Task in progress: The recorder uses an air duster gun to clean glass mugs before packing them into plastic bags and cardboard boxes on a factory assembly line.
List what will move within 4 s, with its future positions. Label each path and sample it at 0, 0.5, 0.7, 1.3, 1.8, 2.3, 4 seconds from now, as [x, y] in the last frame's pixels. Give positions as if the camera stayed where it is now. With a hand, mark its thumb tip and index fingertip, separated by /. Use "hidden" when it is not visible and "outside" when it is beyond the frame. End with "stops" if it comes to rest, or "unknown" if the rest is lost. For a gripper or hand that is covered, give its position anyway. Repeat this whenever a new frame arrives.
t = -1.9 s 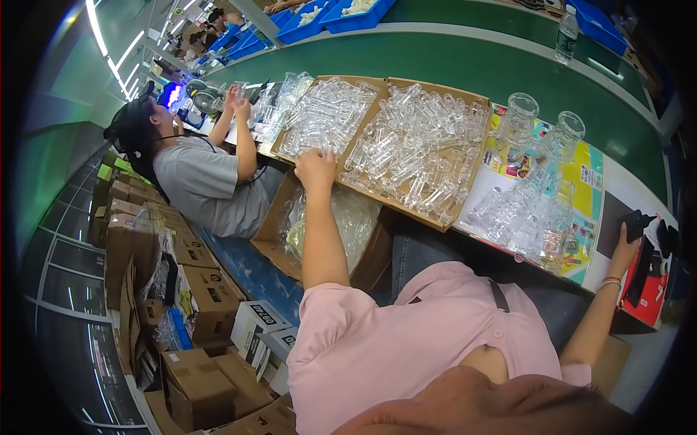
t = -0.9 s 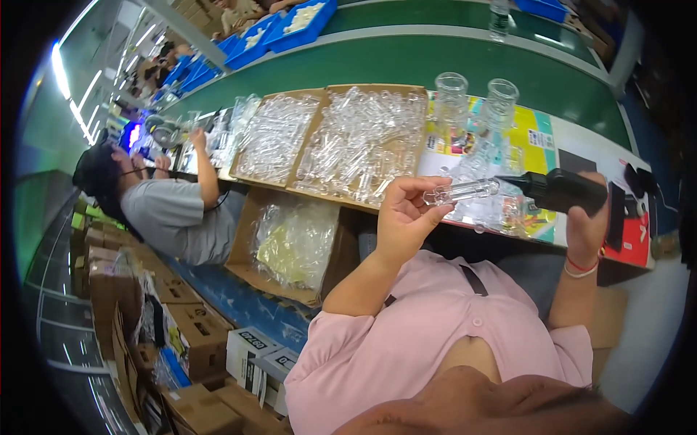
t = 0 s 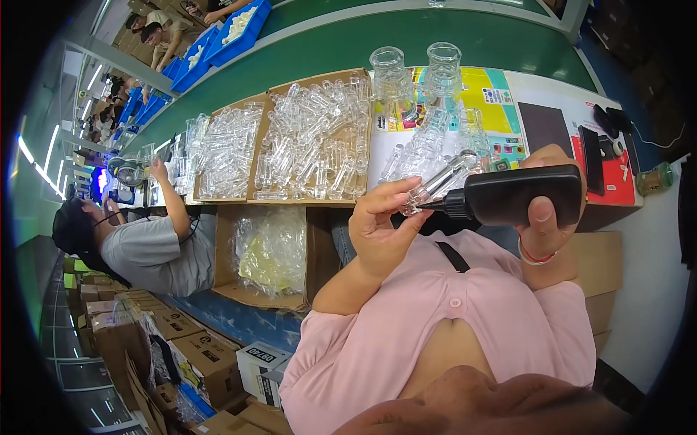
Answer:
black glue bottle: [512, 197] [509, 199] [512, 196] [516, 205] [501, 257] [505, 271] [541, 107]
small clear glass tube: [441, 181] [441, 181] [442, 183] [436, 187] [437, 205] [423, 213] [446, 180]
left hand: [426, 215]/[403, 197] [430, 216]/[406, 197] [431, 217]/[407, 199] [426, 216]/[414, 204] [426, 222]/[413, 192] [422, 233]/[412, 194] [441, 163]/[442, 156]
right hand: [535, 204]/[533, 166] [527, 207]/[528, 170] [528, 204]/[532, 164] [517, 218]/[534, 175] [495, 288]/[521, 249] [504, 286]/[524, 271] [532, 114]/[547, 104]

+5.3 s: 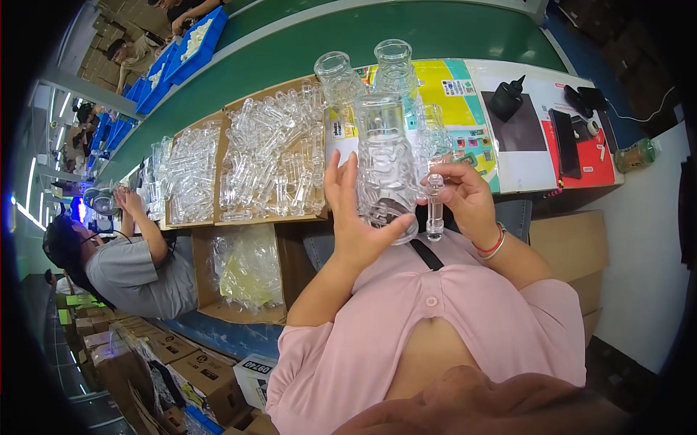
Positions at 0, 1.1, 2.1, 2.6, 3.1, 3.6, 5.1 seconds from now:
small clear glass tube: [435, 207] [440, 229] [416, 176] [405, 155] [304, 86] [261, 62] [261, 62]
clear glass mug body: [386, 169] [389, 201] [444, 274] [346, 139] [239, 42] [262, 58] [243, 68]
left hand: [405, 213]/[354, 156] [408, 264]/[343, 198] [422, 296]/[426, 244] [372, 202]/[331, 142] [262, 63]/[227, 47] [250, 71]/[242, 69] [215, 161]/[206, 162]
right hand: [446, 192]/[436, 170] [455, 226]/[449, 196] [476, 240]/[418, 228] [413, 149]/[399, 123] [479, 155]/[479, 141] [484, 174]/[484, 162] [542, 141]/[558, 128]

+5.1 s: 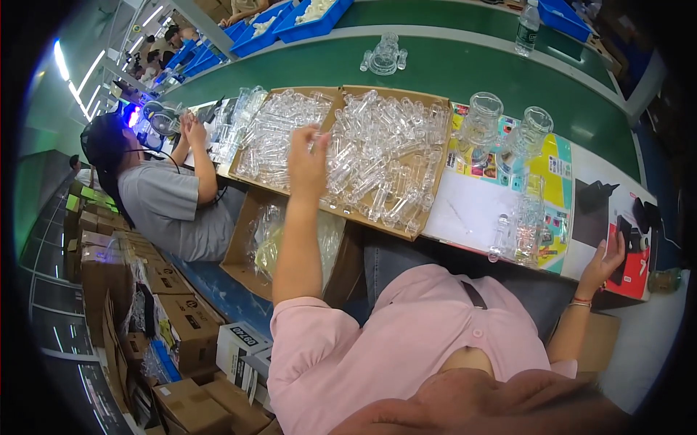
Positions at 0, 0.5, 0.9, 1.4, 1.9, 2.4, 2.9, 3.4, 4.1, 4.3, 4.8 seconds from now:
black glue bottle: [592, 196] [592, 197] [592, 196] [570, 235] [600, 251] [587, 285] [571, 295] [573, 291] [559, 325] [553, 331] [554, 335]
small clear glass tube: [316, 141] [432, 224] [455, 224] [475, 224] [503, 251] [510, 255] [512, 256] [512, 259] [501, 258] [500, 264] [491, 273]
left hand: [328, 137]/[316, 133] [442, 225]/[439, 185] [457, 238]/[456, 207] [465, 225]/[468, 215] [490, 262]/[488, 238] [490, 274]/[487, 253] [493, 278]/[487, 257] [491, 280]/[491, 261] [481, 272]/[496, 256] [483, 276]/[492, 252] [486, 292]/[490, 256]
right hand: [605, 240]/[621, 234] [588, 208]/[607, 201] [582, 198]/[589, 194] [562, 251]/[577, 224] [600, 274]/[617, 230] [612, 304]/[599, 245] [584, 314]/[583, 262] [588, 302]/[581, 264] [543, 360]/[572, 311] [532, 368]/[565, 322] [541, 375]/[571, 332]

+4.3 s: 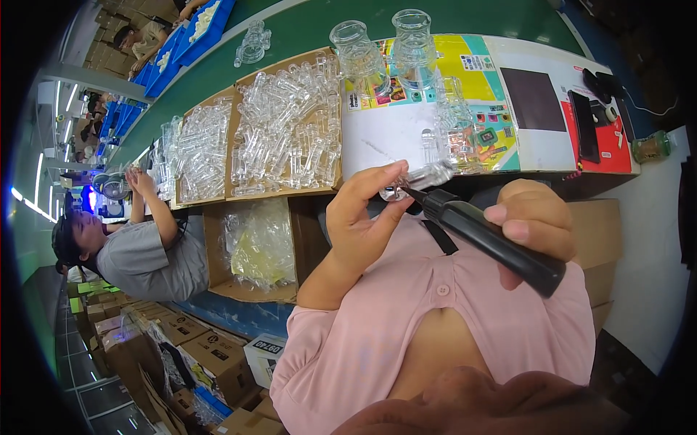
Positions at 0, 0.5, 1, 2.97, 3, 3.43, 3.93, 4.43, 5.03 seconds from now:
black glue bottle: [493, 240] [498, 245] [477, 265] [533, 92] stops
small clear glass tube: [417, 181] [405, 193] [417, 181] [485, 155] [495, 150] [497, 145] [503, 164] [491, 186] [472, 179]
clear glass mug body: [455, 125] [455, 125] [455, 125] [455, 125] [455, 125] [460, 137] [432, 147] [440, 160] [491, 288]
left hand: [406, 200]/[396, 171] [409, 216]/[396, 176] [408, 204]/[385, 175] [465, 170]/[451, 156] [458, 163]/[442, 147] [458, 170]/[432, 129] [442, 219]/[381, 141] [444, 230]/[400, 145] [465, 299]/[494, 270]
right hand: [490, 294]/[507, 224] [509, 300]/[524, 235] [477, 267]/[489, 267] [484, 176]/[490, 148] [496, 162]/[498, 137] [508, 132]/[490, 119] [506, 173]/[488, 141] [505, 185]/[492, 151] [513, 280]/[480, 250]

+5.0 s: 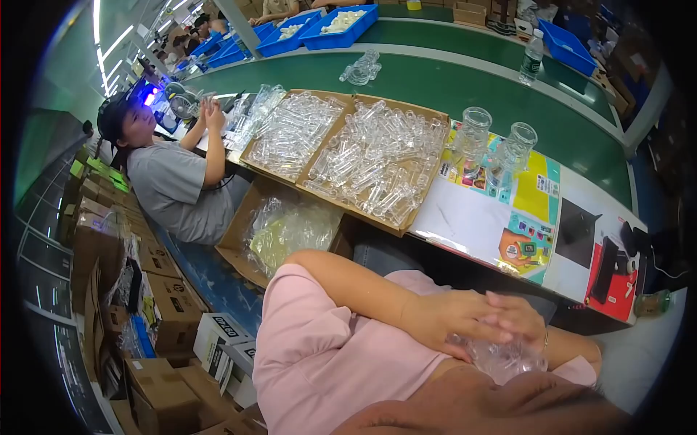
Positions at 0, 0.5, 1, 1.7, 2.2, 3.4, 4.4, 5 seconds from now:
small clear glass tube: [517, 271] [511, 260] [484, 218] [471, 125] [463, 93] [448, 89] stops
clear glass mug body: [503, 348] [487, 225] [483, 261] [443, 58] [450, 82] [430, 81] stops
left hand: [468, 359]/[506, 339] [473, 258]/[472, 201] [447, 269]/[466, 243] [456, 72]/[441, 56] [443, 91]/[434, 78] [445, 397]/[445, 395] [313, 122]/[311, 118] [289, 111]/[277, 100]
right hand: [513, 355]/[501, 321] [529, 214]/[511, 195] [495, 244]/[498, 227] [505, 262]/[505, 255] [506, 259]/[503, 251] [503, 254]/[503, 246] [503, 259]/[500, 251] [509, 262]/[505, 253]

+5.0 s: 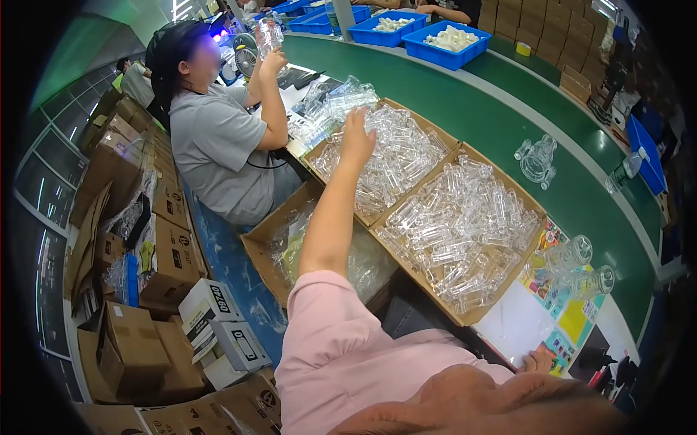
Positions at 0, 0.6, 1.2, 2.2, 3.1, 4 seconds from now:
left hand: [374, 127]/[364, 109] [442, 245]/[440, 227] [472, 267]/[463, 234] [470, 278]/[467, 257] [468, 273]/[467, 259] [460, 274]/[460, 262]
right hand: [528, 365]/[528, 358] [525, 359]/[527, 353] [557, 379]/[565, 371] [578, 376]/[573, 373] [576, 378]/[582, 376] [568, 377]/[579, 370]

